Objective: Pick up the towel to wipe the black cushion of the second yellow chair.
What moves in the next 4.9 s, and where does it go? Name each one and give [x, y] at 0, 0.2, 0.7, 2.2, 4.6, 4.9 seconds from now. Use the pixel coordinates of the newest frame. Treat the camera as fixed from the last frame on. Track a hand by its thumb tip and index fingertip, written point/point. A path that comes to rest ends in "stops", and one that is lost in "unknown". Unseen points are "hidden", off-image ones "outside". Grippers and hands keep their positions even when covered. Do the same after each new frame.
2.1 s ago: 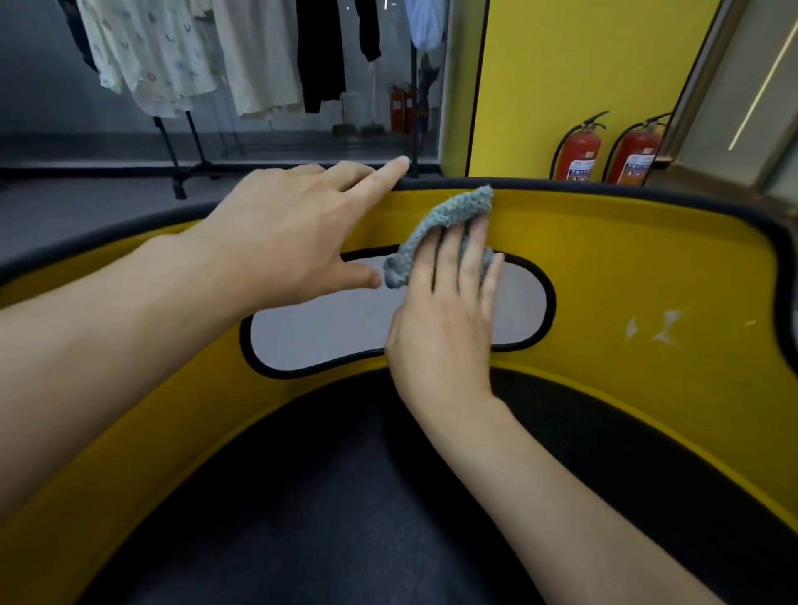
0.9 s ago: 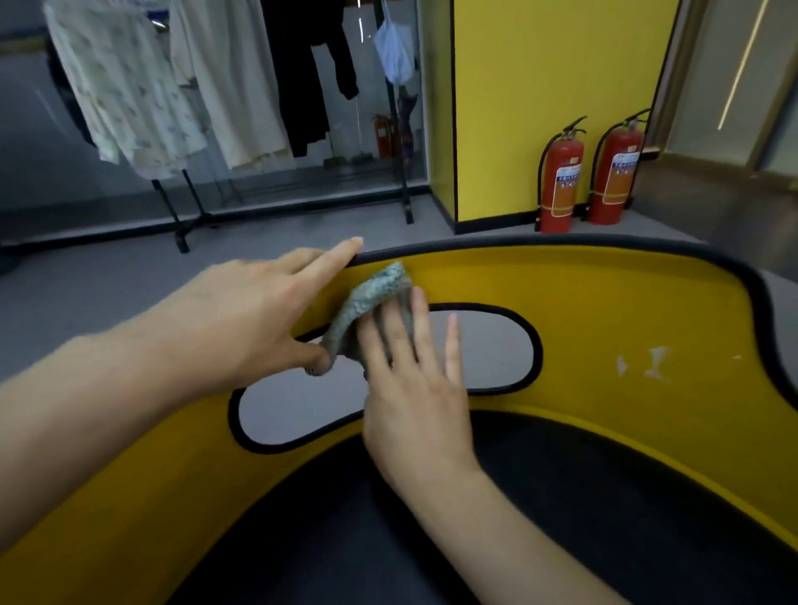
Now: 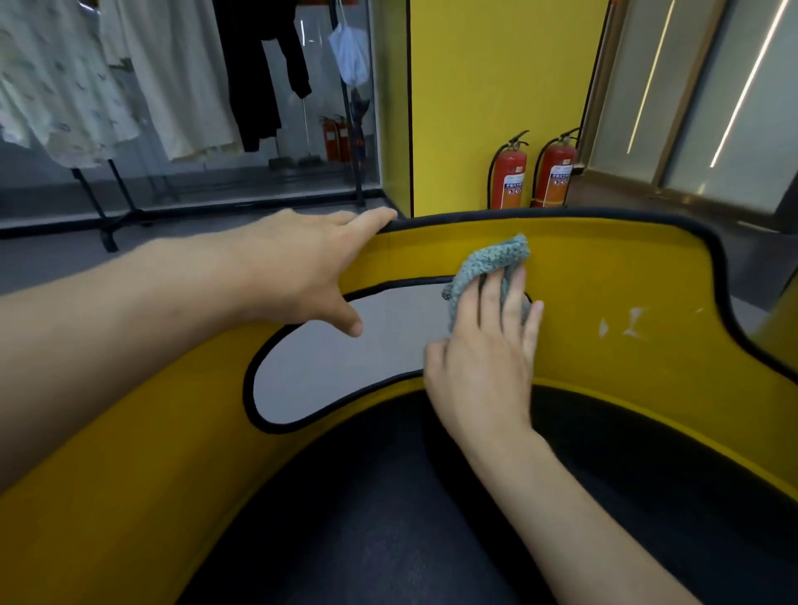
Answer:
gray-green woven towel: [486, 268] [366, 280] [483, 262] [403, 279] [596, 326] [615, 327]
left hand: [368, 331]/[397, 199] [351, 310]/[393, 198] [376, 334]/[396, 201] [385, 345]/[414, 188] [617, 287]/[686, 190] [637, 282]/[688, 191]
right hand: [445, 337]/[484, 264] [336, 362]/[363, 276] [446, 327]/[486, 252] [379, 354]/[405, 267] [516, 341]/[592, 320] [544, 369]/[610, 323]

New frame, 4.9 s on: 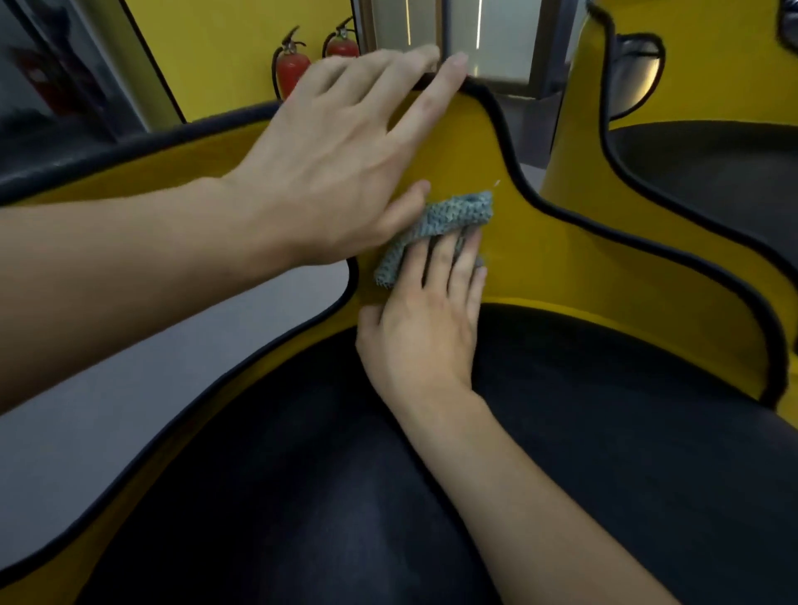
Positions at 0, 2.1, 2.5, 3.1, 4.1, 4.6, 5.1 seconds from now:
gray-green woven towel: [434, 228] hidden [475, 199] [478, 225] [479, 209] [500, 274] [439, 263]

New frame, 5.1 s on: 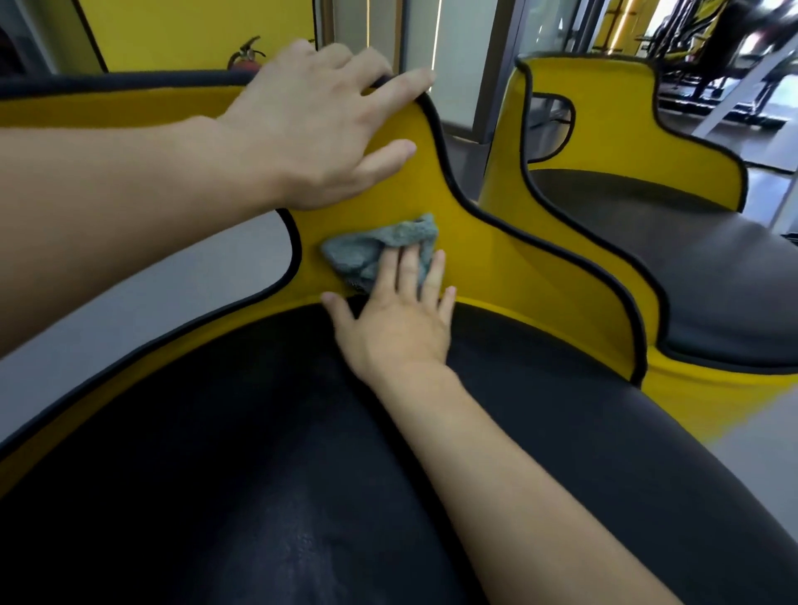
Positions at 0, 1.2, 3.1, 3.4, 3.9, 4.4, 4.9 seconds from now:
gray-green woven towel: [378, 250] [355, 266] [549, 312] [582, 334] [547, 309] [431, 225] [437, 214]
left hand: [419, 136]/[431, 42] [415, 140]/[428, 48] [428, 162]/[427, 57] [419, 164]/[423, 61] [389, 142]/[410, 57] [364, 152]/[392, 64] [356, 153]/[384, 61]
right hand: [332, 286]/[398, 235] [274, 309]/[351, 253] [555, 370]/[553, 318] [596, 399]/[592, 345] [556, 355]/[561, 311] [449, 288]/[435, 213] [430, 263]/[444, 214]

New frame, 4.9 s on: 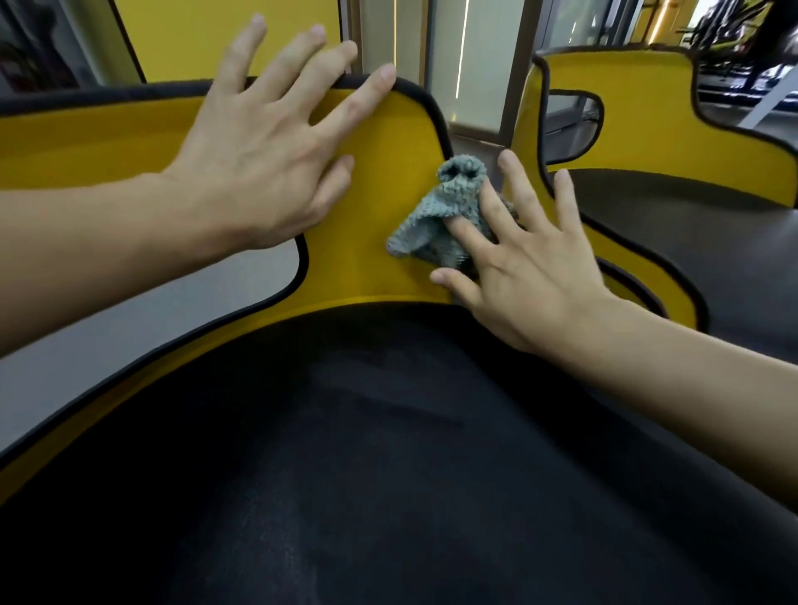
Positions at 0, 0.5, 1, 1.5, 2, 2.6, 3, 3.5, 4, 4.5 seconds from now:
gray-green woven towel: [444, 215] [357, 265] [299, 294] outside [364, 284] [240, 408] [373, 365] [431, 491] outside [435, 530]
left hand: [354, 153]/[380, 57] [319, 147]/[355, 67] [154, 284]/[204, 236] outside outside outside outside unknown
right hand: [434, 265]/[453, 215] [329, 306]/[348, 293] [296, 306]/[318, 335] outside [363, 306]/[365, 315] [260, 464]/[250, 443] [362, 428]/[372, 409] outside/[411, 534] outside outside/[377, 529]

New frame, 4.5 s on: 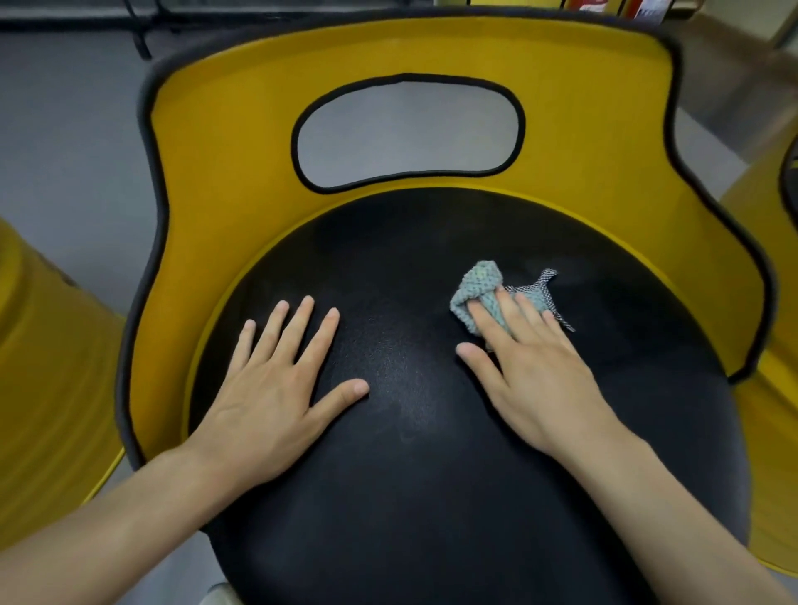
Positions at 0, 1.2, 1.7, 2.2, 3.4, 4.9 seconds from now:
gray-green woven towel: [499, 297] [395, 346] [418, 263] [471, 321] [471, 255] [458, 329]
left hand: [360, 381]/[334, 299] [376, 294]/[406, 292] [392, 195]/[396, 221] [428, 283]/[418, 257] [346, 123]/[349, 138] [431, 261]/[408, 274]
right hand: [465, 342]/[473, 291] [384, 335]/[379, 298] [467, 218]/[458, 249] [475, 284]/[485, 267] [662, 154]/[657, 160] [490, 289]/[508, 299]

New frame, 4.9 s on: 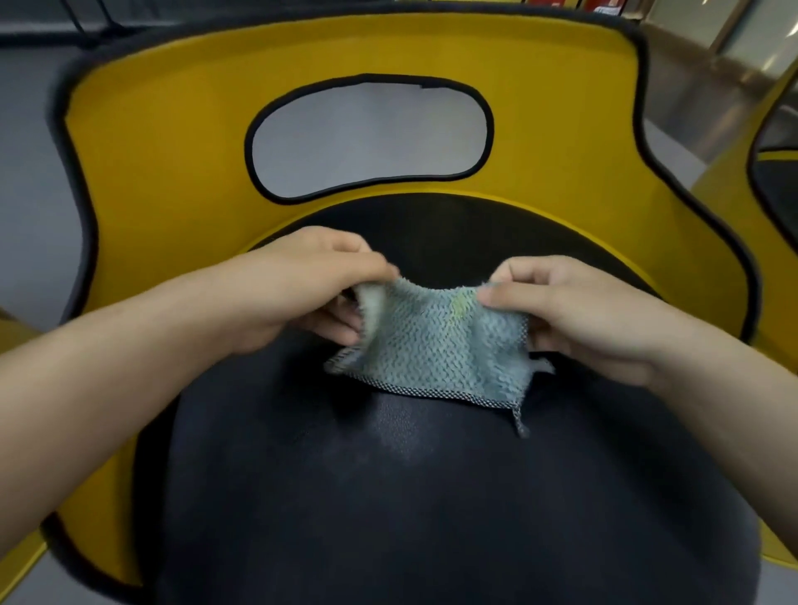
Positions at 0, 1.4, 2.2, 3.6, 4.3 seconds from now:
gray-green woven towel: [439, 343] hidden hidden outside outside

